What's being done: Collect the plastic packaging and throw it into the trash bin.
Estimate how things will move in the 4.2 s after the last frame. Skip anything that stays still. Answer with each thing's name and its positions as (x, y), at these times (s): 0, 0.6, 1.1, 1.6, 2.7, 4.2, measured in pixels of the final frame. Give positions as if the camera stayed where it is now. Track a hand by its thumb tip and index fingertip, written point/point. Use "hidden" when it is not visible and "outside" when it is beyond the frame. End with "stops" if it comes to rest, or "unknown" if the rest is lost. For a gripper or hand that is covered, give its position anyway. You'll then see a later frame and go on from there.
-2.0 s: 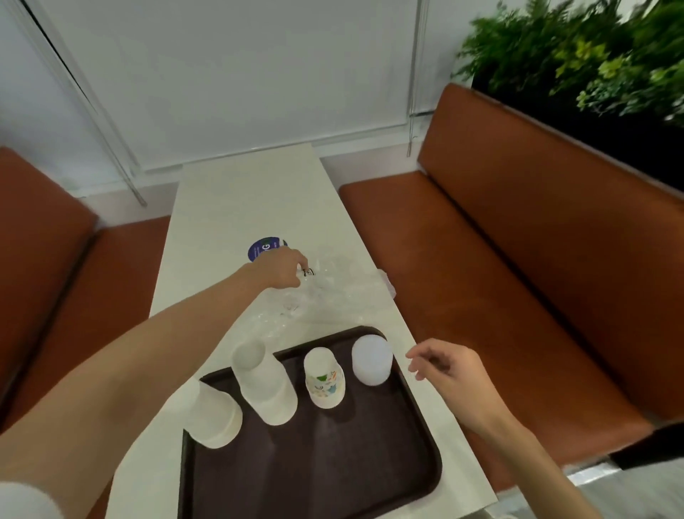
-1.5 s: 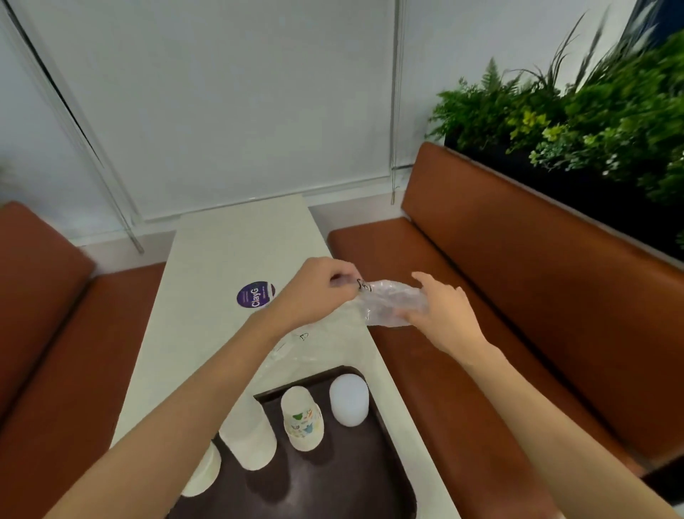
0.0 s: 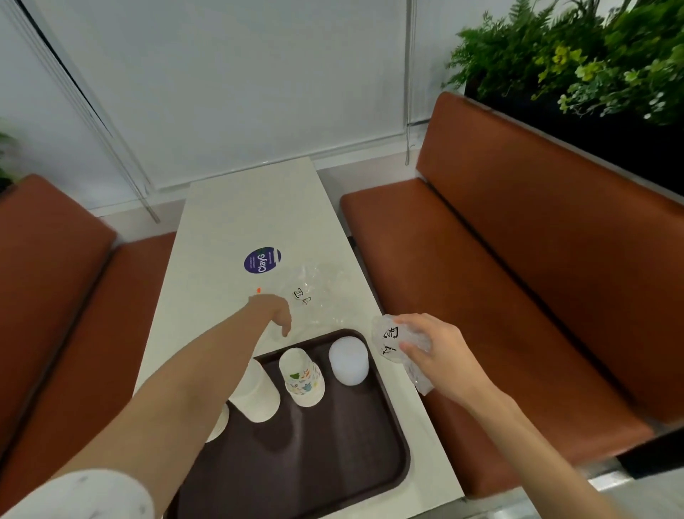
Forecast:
clear plastic packaging: (402, 346) (414, 332) (439, 312) (448, 384) (425, 451) (474, 478)
clear plastic sleeve: (305, 296) (285, 263) (403, 359) hidden hidden hidden
left hand: (282, 337)/(278, 322) (270, 251)/(275, 255) (417, 309)/(432, 291) (441, 358)/(439, 327) (420, 417)/(400, 369) (459, 431)/(459, 412)
right hand: (403, 341)/(393, 320) (418, 328)/(411, 303) (445, 301)/(448, 272) (452, 368)/(446, 328) (428, 418)/(442, 426) (472, 450)/(476, 382)

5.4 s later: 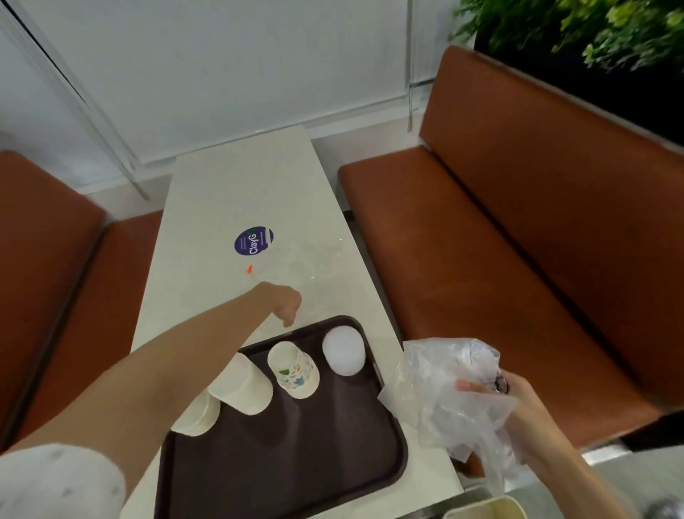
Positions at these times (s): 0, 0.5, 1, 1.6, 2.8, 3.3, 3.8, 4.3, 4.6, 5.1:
clear plastic packaging: (447, 398) (465, 404) (486, 410) (475, 423) (459, 420) (472, 407) (575, 444) outside outside outside
clear plastic sleeve: (302, 289) (438, 214) hidden hidden hidden hidden hidden hidden hidden hidden
clear plastic wrapper with red tab: (299, 258) (299, 258) (299, 258) (299, 258) (314, 257) (333, 279) (659, 373) outside hidden hidden
left hand: (288, 324)/(291, 307) (397, 254)/(406, 212) (472, 373)/(459, 342) (472, 374)/(494, 344) (318, 283)/(323, 269) (333, 293)/(336, 293) (596, 366)/(596, 361) outside/(666, 488) outside outside

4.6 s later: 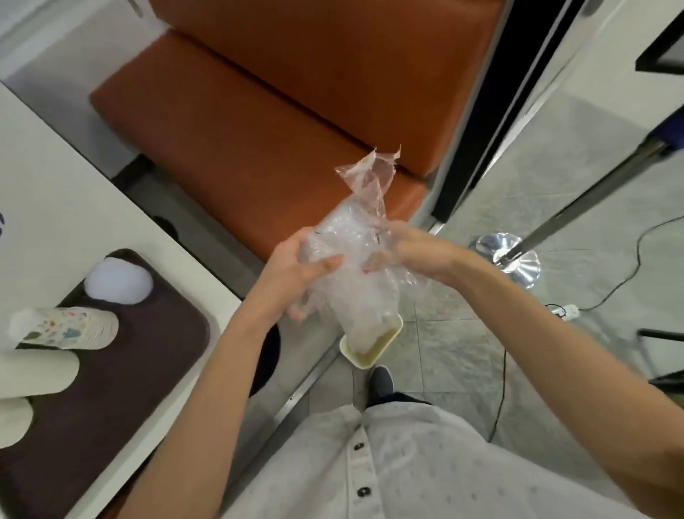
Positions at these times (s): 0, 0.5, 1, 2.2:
clear plastic packaging: (355, 262) (339, 464) (402, 512) (376, 337)
left hand: (342, 257)/(336, 238) (318, 467)/(309, 442) (381, 477)/(377, 452) (364, 338)/(364, 342)
right hand: (363, 273)/(347, 247) (334, 442)/(335, 384) (393, 509)/(359, 442) (397, 327)/(395, 327)

